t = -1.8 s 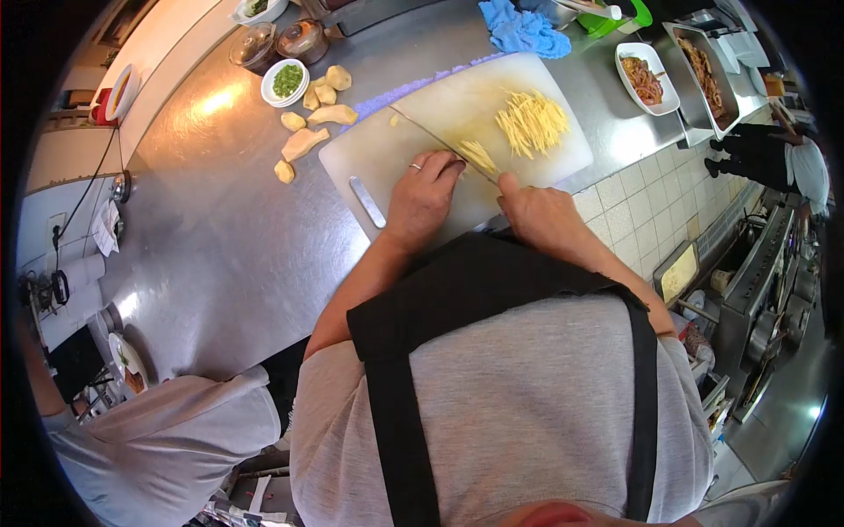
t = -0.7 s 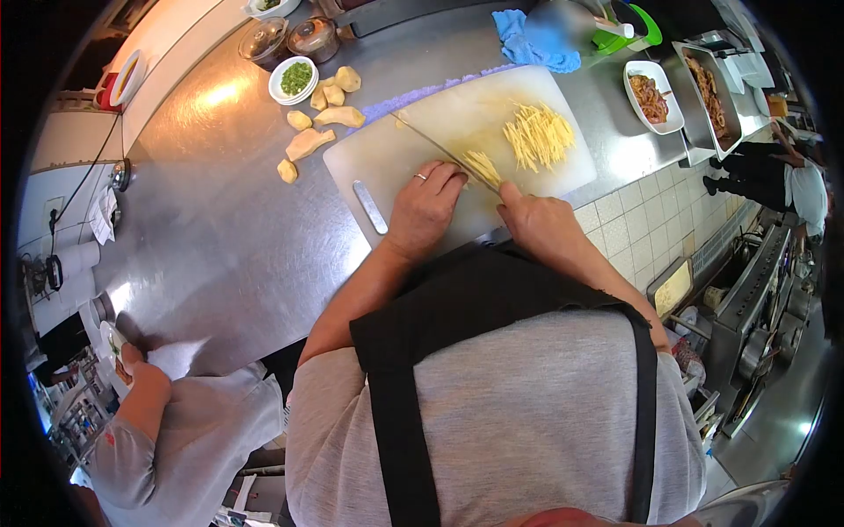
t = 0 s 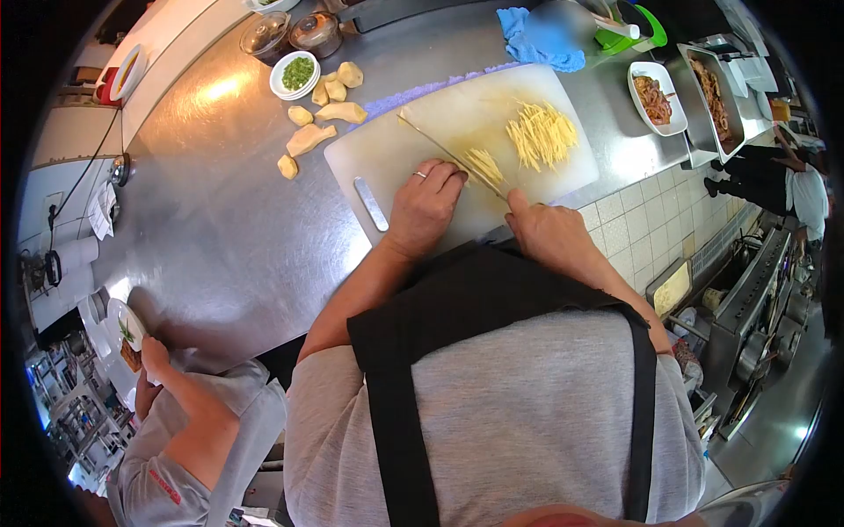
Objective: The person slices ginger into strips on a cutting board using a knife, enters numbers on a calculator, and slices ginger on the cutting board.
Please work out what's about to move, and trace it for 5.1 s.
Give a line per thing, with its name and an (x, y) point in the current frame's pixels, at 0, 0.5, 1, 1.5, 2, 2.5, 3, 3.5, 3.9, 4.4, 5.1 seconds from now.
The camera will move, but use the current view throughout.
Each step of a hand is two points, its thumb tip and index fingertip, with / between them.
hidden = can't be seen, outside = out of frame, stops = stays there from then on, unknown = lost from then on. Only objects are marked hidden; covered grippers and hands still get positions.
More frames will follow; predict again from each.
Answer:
left hand: (455, 189)/(464, 176) (456, 185)/(461, 178) (453, 191)/(461, 175) (453, 191)/(460, 173) (454, 190)/(459, 176) (448, 197)/(457, 181) stops
right hand: (513, 215)/(520, 211) (501, 209)/(510, 200) (505, 214)/(513, 209) (504, 213)/(513, 207) (499, 210)/(507, 205) (502, 210)/(510, 206) (502, 217)/(510, 212) (505, 217)/(511, 213) (500, 211)/(507, 207) (491, 206)/(501, 200) (497, 216)/(505, 209)

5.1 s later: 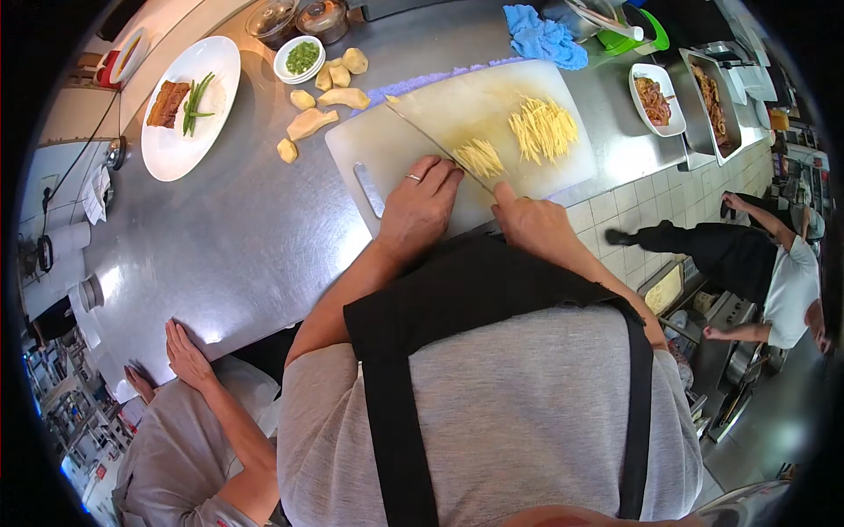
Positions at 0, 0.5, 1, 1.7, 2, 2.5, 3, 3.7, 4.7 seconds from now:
chef's knife with black handle: (460, 165) (460, 165) (472, 155) (552, 135) (582, 129) (544, 159) (591, 148) (575, 149) (591, 170)
small bunch of ginger strips: (479, 158) (480, 158) (485, 154) (538, 132) (543, 128) (543, 128) hidden hidden hidden
large pile of ginger strips: (543, 129) (543, 129) (543, 129) (543, 129) (543, 129) (543, 129) (546, 127) (568, 124) (579, 132)
left hand: (448, 190)/(460, 172) (448, 191)/(461, 173) (447, 189)/(452, 177) (421, 167)/(423, 154) (426, 168)/(426, 156) (445, 159)/(445, 153) (446, 161)/(447, 154) (558, 139)/(561, 132) (538, 110)/(543, 102)
right hand: (497, 207)/(505, 200) (498, 205)/(506, 199) (497, 196)/(511, 186) (565, 184)/(579, 181) (584, 180)/(595, 177) (554, 200)/(567, 193) (584, 171)/(584, 176) (572, 190)/(588, 173) (585, 215)/(604, 205)

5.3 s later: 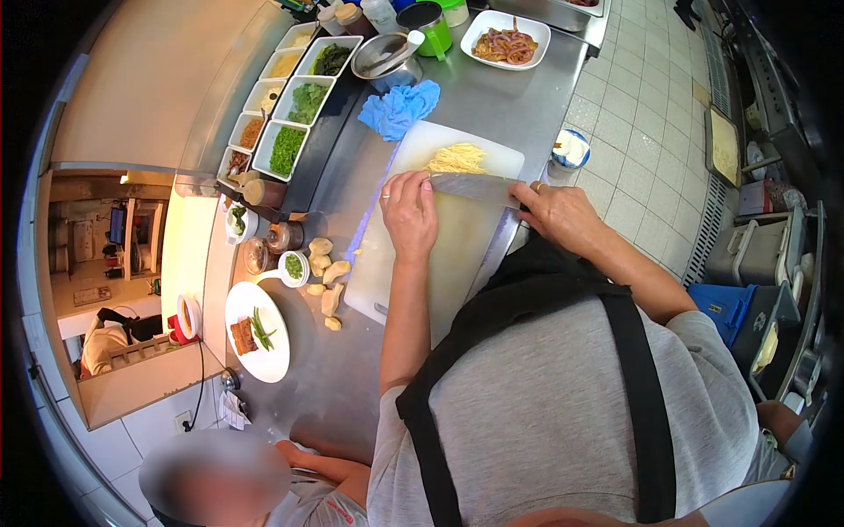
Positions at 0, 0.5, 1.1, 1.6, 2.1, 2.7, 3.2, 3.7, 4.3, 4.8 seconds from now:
chef's knife with black handle: (492, 191) (490, 186) (453, 211) (470, 167) (489, 165) (436, 215) (446, 221) stops
small lavender cloth: hidden hidden (545, 172) (545, 172) (545, 172) (545, 172) (545, 172) (524, 205) (526, 230) (527, 251)
left hand: (426, 184)/(423, 172) (429, 192)/(424, 176) (408, 212)/(393, 193) (430, 217)/(423, 200) (446, 192)/(447, 175) (411, 261)/(396, 244) (482, 280)/(481, 266) (570, 208)/(569, 198) (498, 193)/(485, 199) (513, 197)/(493, 196)
right hand: (523, 215)/(523, 195) (525, 214)/(526, 195) (480, 230)/(476, 216) (487, 182)/(484, 182) (502, 184)/(502, 181) (473, 233)/(456, 217) (548, 144)/(544, 141) (523, 181)/(518, 184) (485, 168)/(478, 164) (555, 192)/(547, 192)

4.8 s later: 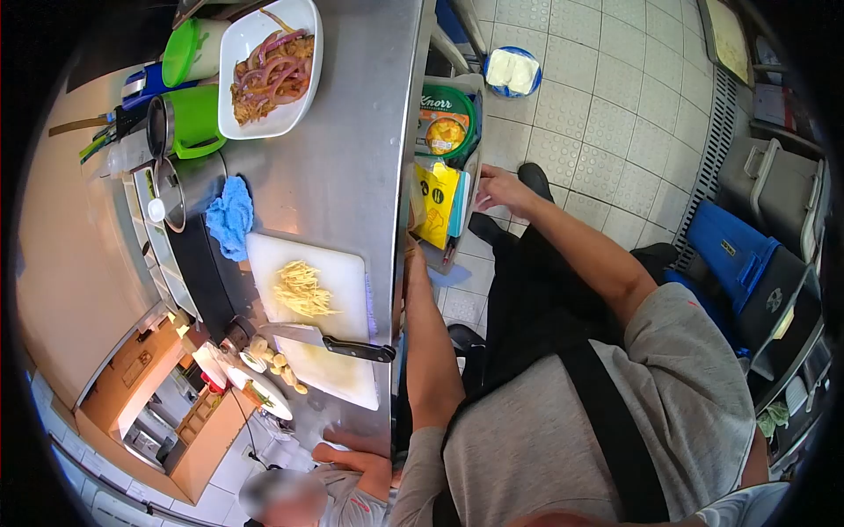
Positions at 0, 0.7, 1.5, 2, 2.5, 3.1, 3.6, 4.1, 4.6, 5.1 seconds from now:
silver desk calculator: hidden hidden hidden hidden hidden hidden hidden (550, 116) (323, 198) (298, 225)
green Knorr tub: (443, 123) (435, 121) (427, 121) (425, 119) (429, 143) (469, 120) stops
left hand: (413, 224)/(394, 222) (423, 244)/(398, 233) (445, 242)/(435, 243) (423, 243)/(415, 250) (437, 235)/(425, 228) (409, 379)/(405, 376) (333, 397)/(319, 397) (308, 382)/(307, 392) stops
right hand: (475, 187)/(467, 185) (457, 142)/(447, 135) (451, 155)/(451, 139) (447, 150)/(449, 131) (423, 112)/(428, 112) (421, 101)/(427, 101) (421, 102)/(430, 99) (570, 57)/(550, 36) (264, 210)/(257, 209) (362, 273)/(339, 264)

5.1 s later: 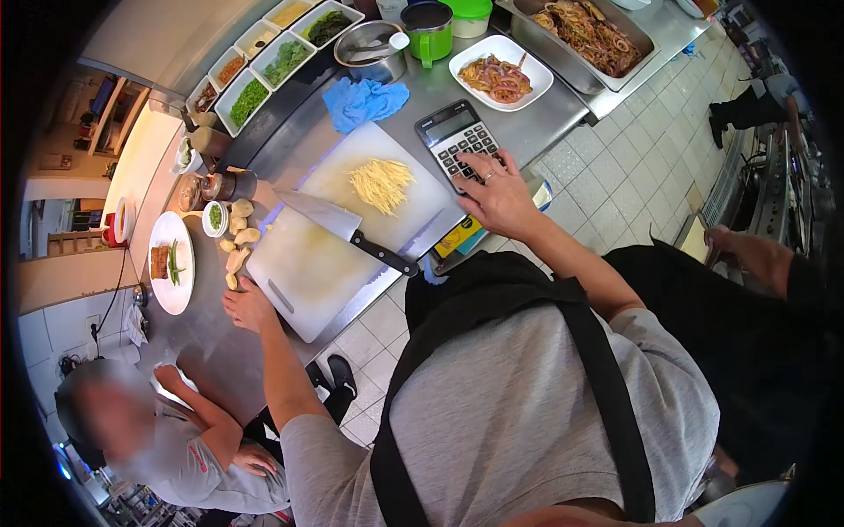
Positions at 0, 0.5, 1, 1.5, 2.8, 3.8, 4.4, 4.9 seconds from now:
right hand: (465, 201)/(461, 184) (479, 188)/(476, 168) (501, 160)/(502, 139) (468, 204)/(465, 178) (492, 191)/(492, 158) (489, 174)/(496, 146) (464, 189)/(465, 157) (477, 205)/(479, 179)

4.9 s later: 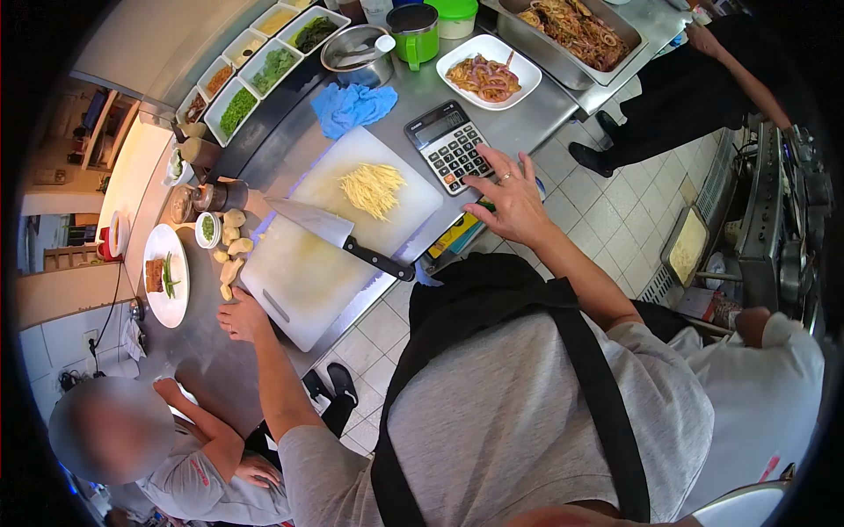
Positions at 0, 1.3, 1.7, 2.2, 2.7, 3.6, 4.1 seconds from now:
right hand: (470, 206)/(471, 180) (479, 150)/(486, 126) (496, 180)/(496, 143) (498, 174)/(491, 140) (497, 170)/(489, 138) (495, 159)/(487, 131) (481, 175)/(475, 151)

